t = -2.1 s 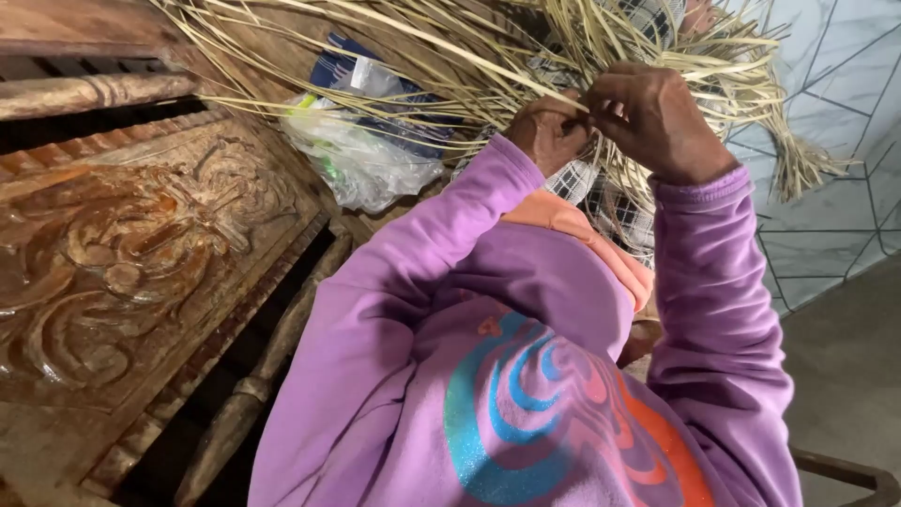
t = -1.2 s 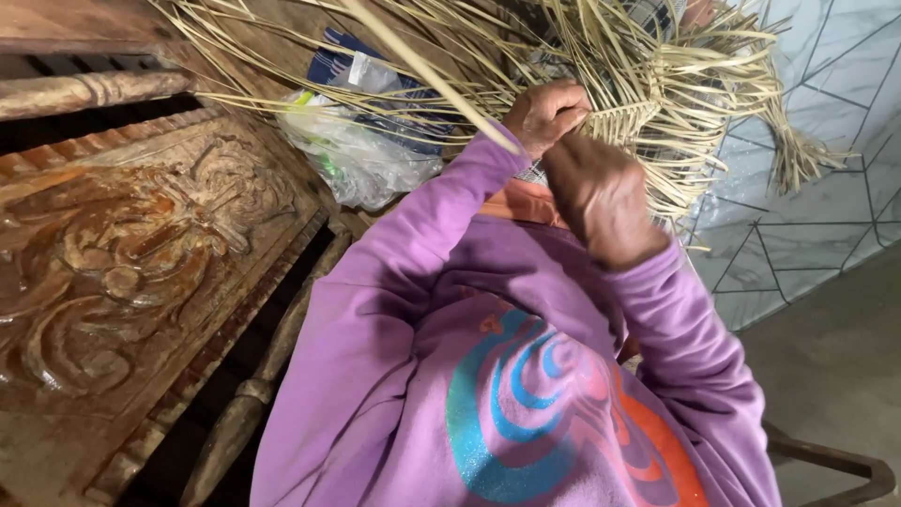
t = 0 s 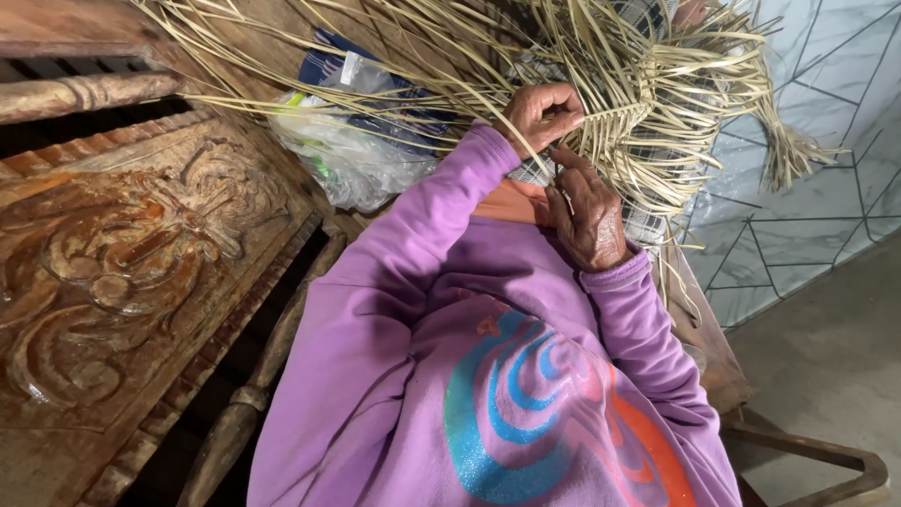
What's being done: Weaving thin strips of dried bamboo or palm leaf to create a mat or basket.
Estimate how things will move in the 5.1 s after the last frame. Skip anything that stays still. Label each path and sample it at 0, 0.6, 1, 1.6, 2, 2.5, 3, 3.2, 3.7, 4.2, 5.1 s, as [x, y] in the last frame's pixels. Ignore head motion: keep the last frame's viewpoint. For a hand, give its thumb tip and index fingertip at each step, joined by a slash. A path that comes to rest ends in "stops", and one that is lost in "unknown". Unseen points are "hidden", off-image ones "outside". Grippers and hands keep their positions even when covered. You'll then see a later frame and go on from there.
partly woven palm leaf piece with loose strands: [633, 110] [626, 104] [623, 107] [619, 104] [617, 91] [617, 91] [612, 91] [621, 92] [617, 97] [621, 106] [628, 111]
right hand: [558, 182]/[555, 184] [615, 162]/[618, 170] [568, 147]/[588, 167] [589, 141]/[581, 148] [581, 114]/[575, 129] [557, 66]/[559, 86] [564, 66]/[561, 78] [580, 80]/[581, 74] [555, 154]/[552, 162] [523, 196]/[527, 178] [594, 148]/[595, 151]

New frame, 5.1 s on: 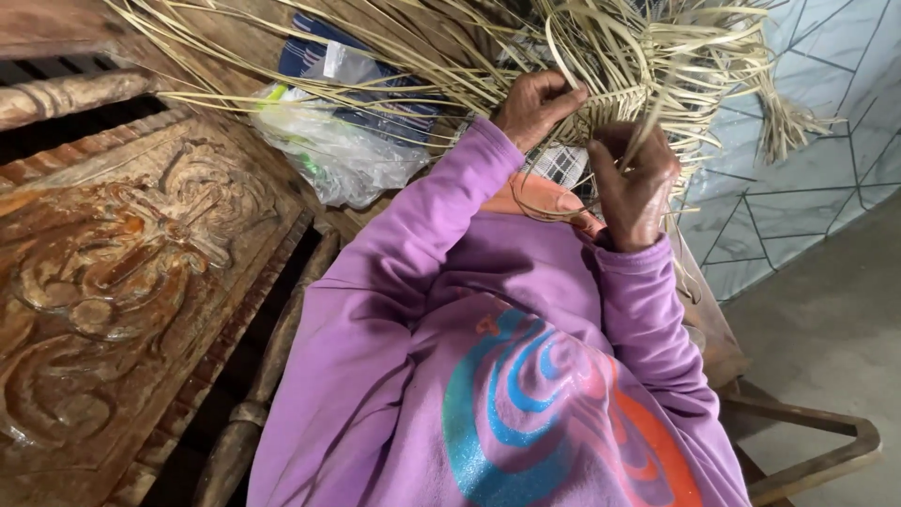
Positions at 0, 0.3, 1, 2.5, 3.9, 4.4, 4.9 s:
left hand: [586, 95]/[570, 110] [584, 102]/[565, 114] [588, 100]/[568, 116] [586, 101]/[583, 86] [585, 93]/[522, 52] [590, 104]/[578, 84] [587, 91]/[574, 100]
right hand: [598, 134]/[599, 137] [594, 131]/[599, 153] [610, 126]/[601, 141] [620, 59]/[619, 69] [560, 161]/[549, 174] [534, 197]/[536, 196] [736, 215]/[736, 223]

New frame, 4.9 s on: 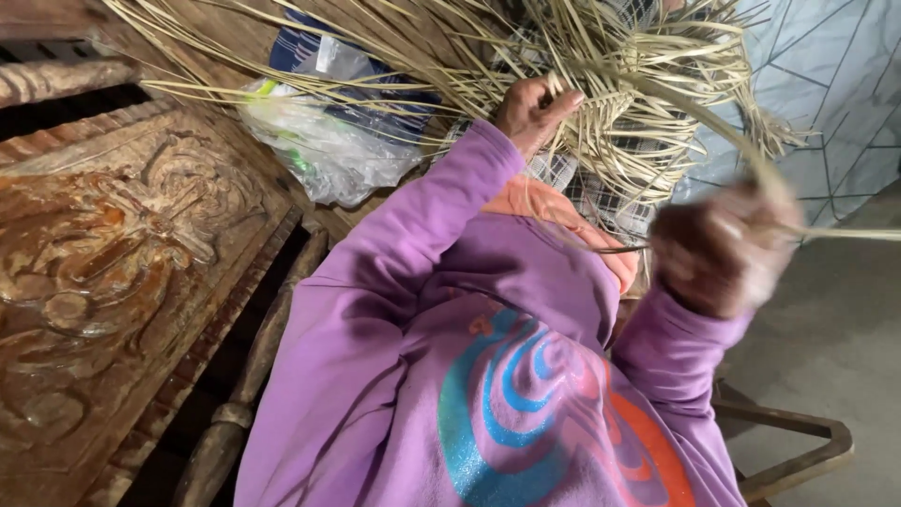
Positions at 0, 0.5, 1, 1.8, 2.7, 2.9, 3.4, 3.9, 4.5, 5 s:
left hand: [582, 97]/[569, 106] [584, 105]/[572, 105] [577, 106]/[551, 105] [568, 107]/[546, 111] [574, 109]/[554, 104] [571, 116]/[555, 96] [582, 102]/[569, 76] [577, 107]/[556, 98] [589, 109]/[547, 114] [587, 108]/[579, 113]
right hand: [727, 220]/[729, 229] [574, 142]/[591, 150] [603, 130]/[609, 158] [570, 65]/[560, 73] [585, 77]/[585, 86] [576, 69]/[575, 89] [603, 157]/[600, 163] [626, 215]/[637, 189] [588, 141]/[594, 157] [596, 135]/[586, 145]

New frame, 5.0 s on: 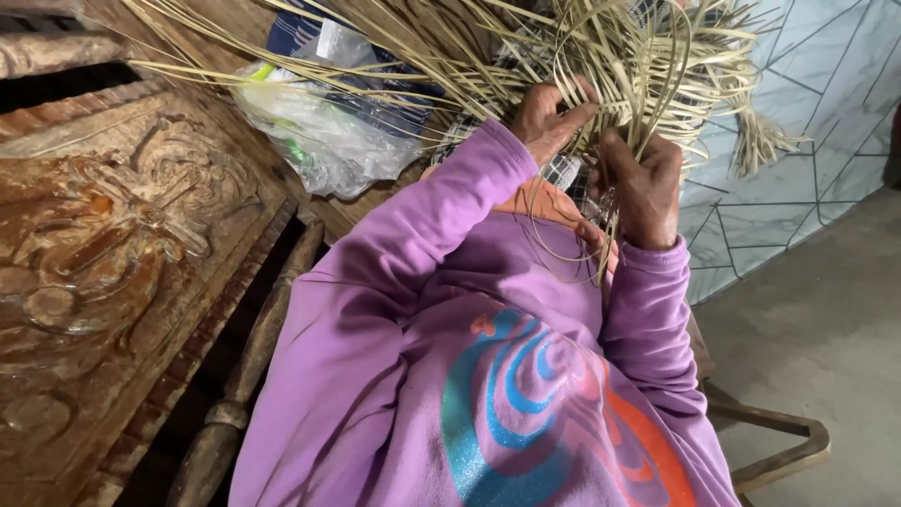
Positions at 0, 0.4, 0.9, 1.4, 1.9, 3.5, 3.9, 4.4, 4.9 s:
left hand: [597, 106]/[588, 110] [594, 106]/[583, 111] [578, 107]/[552, 114] [589, 95]/[579, 104] [591, 103]/[567, 113] [591, 107]/[577, 116] [601, 102]/[588, 112] [604, 104]/[591, 84] [604, 111]/[598, 110]
right hand: [609, 135]/[598, 144] [606, 147]/[610, 154] [590, 47]/[583, 54] [588, 90]/[581, 75] [612, 67]/[613, 79] [631, 202]/[647, 183] [760, 277]/[866, 129] [623, 142]/[622, 138] [605, 134]/[613, 138]

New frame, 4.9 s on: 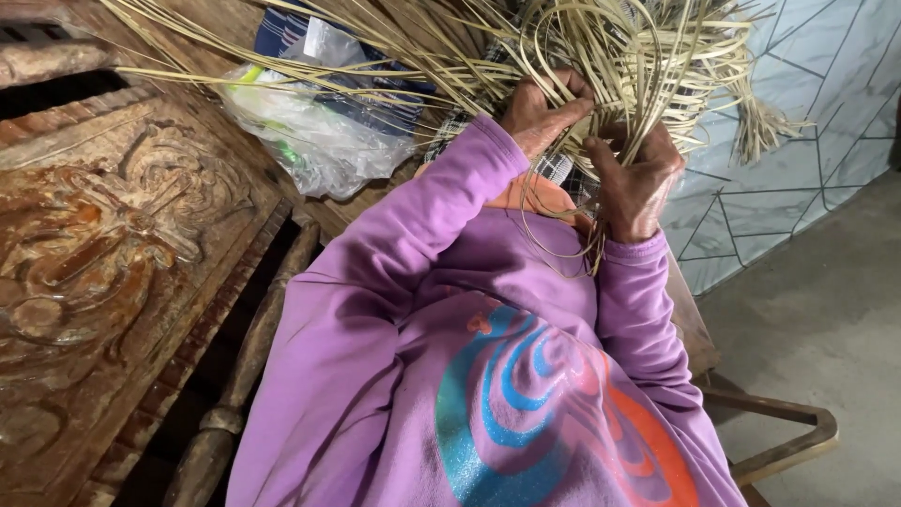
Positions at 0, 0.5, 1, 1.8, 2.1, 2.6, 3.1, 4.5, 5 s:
partly woven palm leaf piece with loose strands: [629, 87] [628, 88] [626, 83] [620, 83] [621, 85] [622, 79] [621, 84] [642, 95] [643, 99]
left hand: [594, 105]/[588, 105] [591, 104]/[583, 108] [593, 112]/[582, 112] [581, 104]/[556, 96] [591, 104]/[569, 104] [552, 86]/[583, 77] [596, 98]/[589, 97] [580, 94]/[594, 95] [590, 113]/[572, 89]
right hand: [595, 128]/[603, 132] [599, 143]/[609, 139] [608, 115]/[610, 122] [624, 104]/[648, 87] [625, 96]/[616, 92] [607, 73]/[614, 97] [602, 84]/[605, 89] [603, 162]/[591, 155] [736, 210]/[764, 152]

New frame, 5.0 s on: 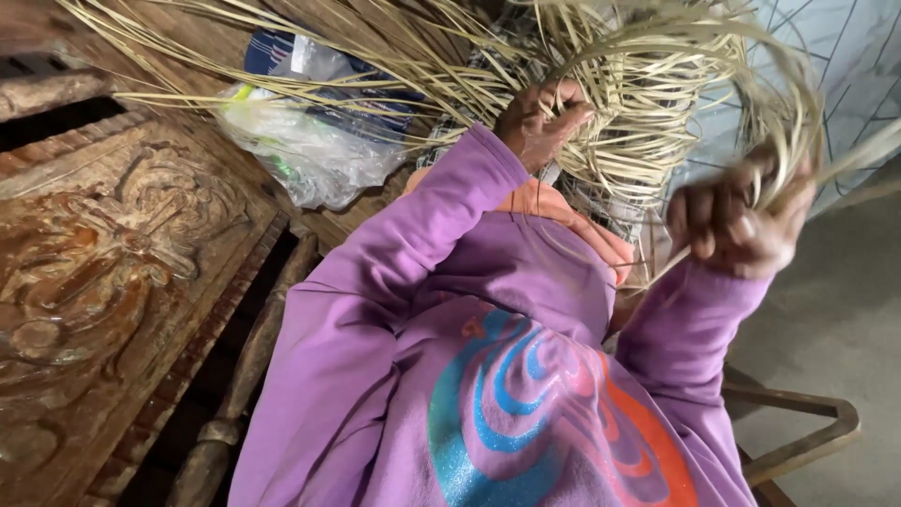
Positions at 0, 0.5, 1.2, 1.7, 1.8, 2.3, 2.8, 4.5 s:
partly woven palm leaf piece with loose strands: [625, 99] [617, 97] [621, 101] [628, 103] [628, 102] [654, 201] [674, 192] [639, 91]
left hand: [580, 113]/[560, 91] [600, 119]/[593, 105] [558, 87]/[565, 84] [500, 118]/[576, 110] [522, 141]/[588, 108] [652, 204]/[642, 186] [667, 189]/[630, 190] [538, 75]/[536, 73]
right hand: [712, 207]/[735, 148] [593, 113]/[606, 48] [612, 116]/[634, 21] [628, 121]/[634, 59] [628, 116]/[625, 44] [652, 201]/[654, 180] [666, 194]/[678, 157] [698, 117]/[712, 151]

